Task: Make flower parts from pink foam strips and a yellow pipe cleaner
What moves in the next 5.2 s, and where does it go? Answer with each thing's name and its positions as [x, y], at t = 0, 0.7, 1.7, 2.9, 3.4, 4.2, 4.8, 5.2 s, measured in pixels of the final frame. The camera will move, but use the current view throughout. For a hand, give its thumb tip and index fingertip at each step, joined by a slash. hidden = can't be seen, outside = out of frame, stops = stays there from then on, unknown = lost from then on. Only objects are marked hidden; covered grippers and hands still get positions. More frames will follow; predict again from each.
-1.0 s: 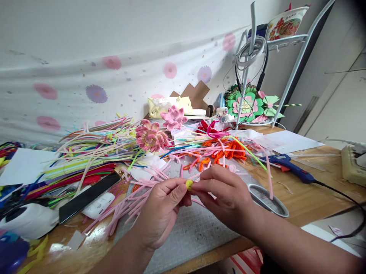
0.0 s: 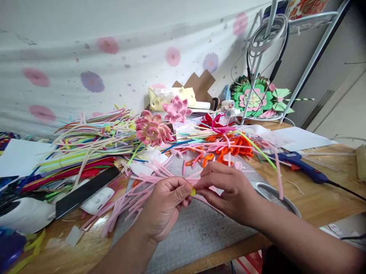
yellow pipe cleaner coil: [193, 192] [192, 205] [193, 206] [194, 190] [188, 181] [182, 172] [188, 192] [182, 174]
left hand: [192, 186]/[190, 196] [197, 200]/[193, 205] [197, 206]/[189, 211] [194, 186]/[193, 194] [190, 182]/[191, 185] [182, 173]/[185, 174] [190, 190]/[183, 197] [180, 174]/[184, 174]
right hand: [199, 188]/[195, 191] [197, 200]/[193, 201] [197, 203]/[195, 207] [197, 189]/[194, 189] [194, 186]/[189, 186] [187, 174]/[184, 175] [191, 187]/[187, 191] [188, 178]/[186, 181]

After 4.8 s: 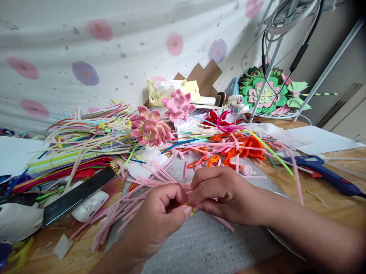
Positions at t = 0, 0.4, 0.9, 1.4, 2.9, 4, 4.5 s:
yellow pipe cleaner coil: [191, 211] [183, 187] [193, 206] [182, 188] [195, 192] [188, 192] [196, 206]
left hand: [192, 207]/[185, 215] [181, 188]/[186, 187] [198, 206]/[189, 219] [185, 192]/[190, 198] [193, 194]/[198, 199] [190, 193]/[190, 206] [200, 209]/[194, 219]
right hand: [194, 205]/[190, 210] [191, 193]/[188, 197] [197, 213]/[186, 209] [191, 196]/[184, 191] [200, 195]/[196, 192] [196, 202]/[187, 195] [204, 211]/[199, 211]

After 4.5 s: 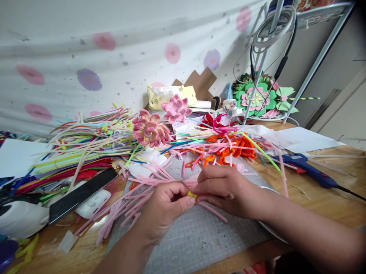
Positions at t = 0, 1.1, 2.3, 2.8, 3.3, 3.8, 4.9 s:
yellow pipe cleaner coil: [192, 196] [188, 182] [191, 195] [186, 184] [190, 188] [194, 198] [187, 186]
left hand: [195, 199]/[190, 207] [189, 185]/[193, 190] [198, 197]/[193, 206] [185, 184]/[188, 192] [187, 184]/[191, 196] [194, 193]/[188, 206] [186, 185]/[189, 193]
right hand: [199, 199]/[194, 199] [192, 187]/[188, 185] [198, 197]/[194, 198] [193, 189]/[191, 187] [197, 191]/[189, 186] [200, 191]/[198, 195] [203, 191]/[198, 194]

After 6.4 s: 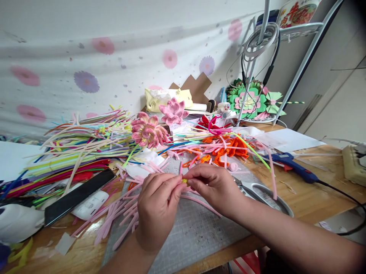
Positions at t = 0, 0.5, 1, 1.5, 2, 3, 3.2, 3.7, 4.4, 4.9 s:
left hand: [180, 186]/[184, 180] [185, 182]/[186, 181] [187, 188]/[183, 186] [185, 181]/[183, 183] [185, 179]/[182, 183] [181, 176]/[180, 174] [182, 177]/[180, 175] [184, 182]/[187, 188] [183, 187]/[185, 190] [183, 181]/[184, 188]
right hand: [189, 181]/[181, 183] [187, 181]/[182, 185] [188, 185]/[186, 186] [185, 180]/[184, 183] [184, 177]/[185, 182] [183, 175]/[187, 178] [184, 175]/[186, 178] [184, 178]/[189, 184] [181, 185]/[189, 186] [188, 182]/[189, 185]

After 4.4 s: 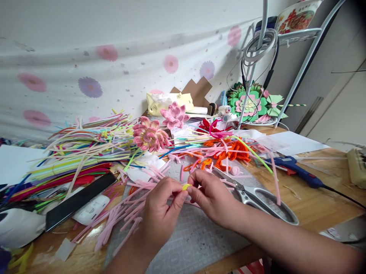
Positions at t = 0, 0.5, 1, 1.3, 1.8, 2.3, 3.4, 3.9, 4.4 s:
yellow pipe cleaner coil: [186, 186] [187, 188] [185, 187] [184, 178] [166, 113] [172, 115] [163, 117] [185, 190] [193, 223]
left hand: [185, 192]/[187, 196] [185, 186]/[186, 193] [184, 191]/[184, 195] [186, 183]/[187, 182] [168, 114]/[165, 117] [172, 115]/[169, 115] [159, 112]/[155, 116] [176, 192]/[180, 192] [194, 223]/[188, 212]
right hand: [183, 190]/[191, 192] [189, 187]/[191, 190] [190, 190]/[193, 191] [186, 177]/[191, 182] [202, 157]/[203, 161] [213, 160]/[215, 164] outside/[345, 166] [196, 218]/[185, 185] [204, 225]/[191, 220]

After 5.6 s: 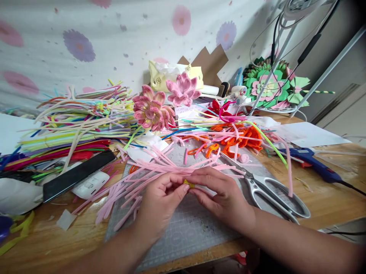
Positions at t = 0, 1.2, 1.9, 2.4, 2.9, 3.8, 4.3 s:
yellow pipe cleaner coil: [189, 183] [180, 178] [186, 183] [194, 201] [200, 208] stops
bunch of pink strips: [149, 175] [149, 175] [149, 175] [149, 175] [171, 175] [157, 151] [154, 143]
left hand: [189, 186]/[189, 185] [181, 177]/[183, 178] [187, 181]/[187, 185] [194, 198]/[191, 205] [162, 207]/[168, 181] [129, 172]/[141, 164] [131, 177]/[140, 172]
right hand: [194, 188]/[186, 183] [189, 184]/[179, 180] [188, 182]/[191, 185] [198, 191]/[202, 196] [212, 185]/[205, 171] [196, 137]/[194, 137] [184, 138]/[181, 136]

